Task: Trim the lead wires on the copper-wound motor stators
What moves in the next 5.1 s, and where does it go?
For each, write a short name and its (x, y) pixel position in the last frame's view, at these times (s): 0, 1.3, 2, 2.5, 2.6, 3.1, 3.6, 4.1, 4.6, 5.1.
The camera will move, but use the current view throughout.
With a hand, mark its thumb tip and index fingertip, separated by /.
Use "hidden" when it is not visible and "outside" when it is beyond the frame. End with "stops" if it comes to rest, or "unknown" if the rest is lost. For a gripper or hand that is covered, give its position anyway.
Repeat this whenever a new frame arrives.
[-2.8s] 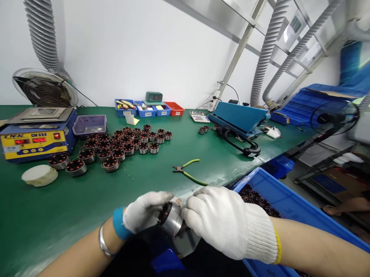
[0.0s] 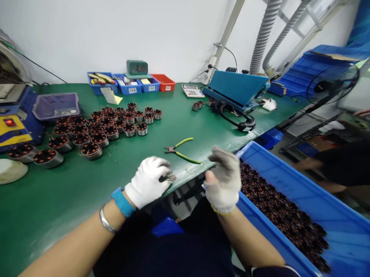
copper-wound motor stator: (165, 178) (157, 175) (167, 168) (171, 181) (169, 179) (171, 187) (164, 184) (164, 178) (165, 173) (165, 174)
left hand: (173, 178)/(169, 173) (164, 183)/(160, 169) (169, 180)/(170, 162) (161, 162)/(163, 176) (161, 155)/(169, 179) (166, 161)/(168, 167) (157, 152)/(161, 165) (168, 184)/(171, 180) (168, 177)/(165, 176) (171, 177)/(165, 174)
right hand: (202, 175)/(208, 159) (168, 176)/(166, 177) (175, 175)/(180, 177) (180, 178)/(185, 180) (180, 177)/(185, 180) (178, 178)/(184, 180) (178, 180)/(178, 184) (172, 177)/(173, 175) (174, 170)/(175, 168) (184, 160)/(185, 149)

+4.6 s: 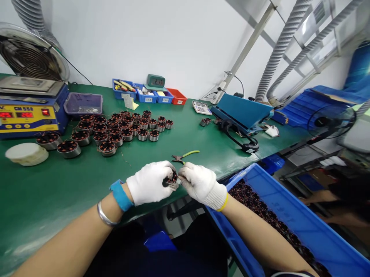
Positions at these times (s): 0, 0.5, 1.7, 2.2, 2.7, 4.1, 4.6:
copper-wound motor stator: (171, 178) (172, 180) (162, 176) (163, 175) (161, 172) (160, 171) (158, 172)
left hand: (175, 183)/(171, 182) (177, 184)/(172, 180) (171, 181)/(161, 176) (174, 177)/(160, 178) (171, 176)/(160, 175) (172, 176)/(158, 177) (173, 169)/(160, 156)
right hand: (180, 177)/(180, 176) (193, 169)/(194, 158) (167, 177)/(173, 183) (168, 165)/(169, 170) (160, 160)/(160, 162) (160, 162)/(163, 161) (190, 162)/(192, 155)

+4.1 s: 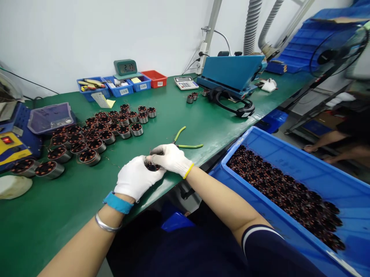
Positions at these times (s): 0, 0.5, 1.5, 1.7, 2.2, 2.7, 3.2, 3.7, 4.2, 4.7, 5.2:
copper-wound motor stator: (152, 165) (149, 166) (153, 171) (153, 172) (153, 172) (153, 172) (153, 172) (154, 171) (153, 172) (153, 172) (153, 169)
green-handled wire cutters: (176, 143) (176, 143) (170, 147) (170, 144) (170, 144) (179, 150) (171, 150) (165, 149) (164, 149) (171, 149) (174, 150)
left hand: (164, 166)/(152, 170) (163, 159)/(148, 150) (155, 156)/(140, 141) (155, 155)/(140, 141) (157, 154)/(142, 140) (156, 153)/(144, 140) (156, 153)/(145, 141) (155, 154)/(144, 140) (155, 153)/(146, 140) (154, 154)/(143, 140) (159, 165)/(144, 144)
right hand: (150, 156)/(153, 154) (182, 146)/(183, 138) (177, 163)/(178, 143) (177, 158)/(180, 147) (181, 151)/(173, 135) (183, 153)/(179, 149) (176, 151)/(175, 148) (170, 151)/(172, 147) (166, 151)/(171, 147) (172, 152)/(176, 148) (170, 156)/(178, 146)

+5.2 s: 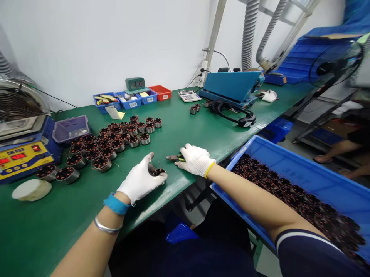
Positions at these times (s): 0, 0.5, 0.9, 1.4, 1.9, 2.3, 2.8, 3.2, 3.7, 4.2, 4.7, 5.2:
copper-wound motor stator: (160, 175) (161, 176) (158, 178) (148, 179) (149, 175) (151, 182) stops
left hand: (165, 172)/(151, 152) (156, 178)/(162, 167) (160, 178)/(154, 176) (157, 178)/(142, 163) (157, 178)/(151, 180) (151, 162)/(146, 154) (162, 167)/(157, 158) (161, 166)/(157, 156) (161, 166)/(157, 155) stops
right hand: (175, 163)/(183, 154) (161, 180)/(163, 170) (167, 174)/(166, 174) (178, 176)/(176, 170) (153, 165)/(153, 169) (186, 172)/(185, 146) (190, 168)/(187, 152) (188, 161)/(181, 151) (184, 167)/(178, 157) (184, 167)/(178, 158) (185, 169)/(177, 159) (185, 167)/(176, 162)

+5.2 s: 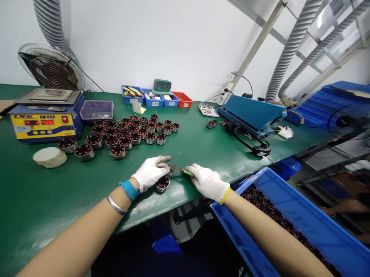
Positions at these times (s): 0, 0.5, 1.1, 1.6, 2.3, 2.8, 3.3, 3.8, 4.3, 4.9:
copper-wound motor stator: (162, 183) (162, 183) (163, 183) (162, 185) (161, 185) (205, 150) (220, 127) stops
green-handled wire cutters: (184, 171) (183, 170) (184, 172) (183, 169) (196, 160) stops
copper-wound motor stator: (161, 138) (161, 138) (161, 138) (161, 138) (161, 138) (161, 138) (161, 138) (160, 140) (169, 175) (169, 174)
left hand: (174, 170)/(171, 157) (172, 170)/(171, 158) (171, 169)/(171, 158) (171, 170)/(172, 158) (155, 151)/(152, 144) (157, 153)/(154, 146) (156, 151)/(152, 141) (148, 145)/(142, 135) (166, 183)/(161, 146) (175, 181)/(168, 148)
right hand: (193, 178)/(185, 170) (194, 177)/(184, 168) (194, 178)/(185, 168) (183, 175)/(185, 171) (169, 194)/(168, 168) (202, 154)/(205, 149) (183, 176)/(183, 166) (158, 143)/(160, 138) (171, 170)/(173, 156) (184, 184)/(180, 170)

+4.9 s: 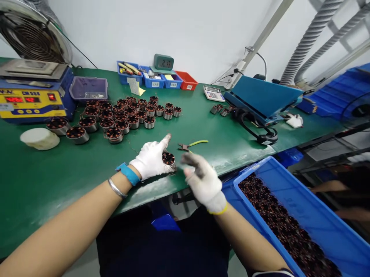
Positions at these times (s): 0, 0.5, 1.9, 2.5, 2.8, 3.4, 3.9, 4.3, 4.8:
copper-wound motor stator: (168, 160) (167, 160) (166, 160) (166, 162) (167, 163) (167, 163) (169, 167) (172, 164) (170, 168)
left hand: (174, 167)/(168, 134) (171, 168)/(164, 133) (172, 164)/(171, 142) (170, 166)/(173, 146) (173, 165)/(173, 156) (173, 165)/(172, 155) (171, 167)/(172, 165) (172, 164)/(171, 164) (176, 158)/(175, 151)
right hand: (184, 170)/(179, 156) (174, 149)/(173, 148) (177, 153)/(177, 154) (178, 153)/(178, 155) (179, 158)/(178, 156) (180, 178)/(173, 173) (185, 159)/(180, 157) (176, 161)/(174, 162) (175, 173)/(172, 166)

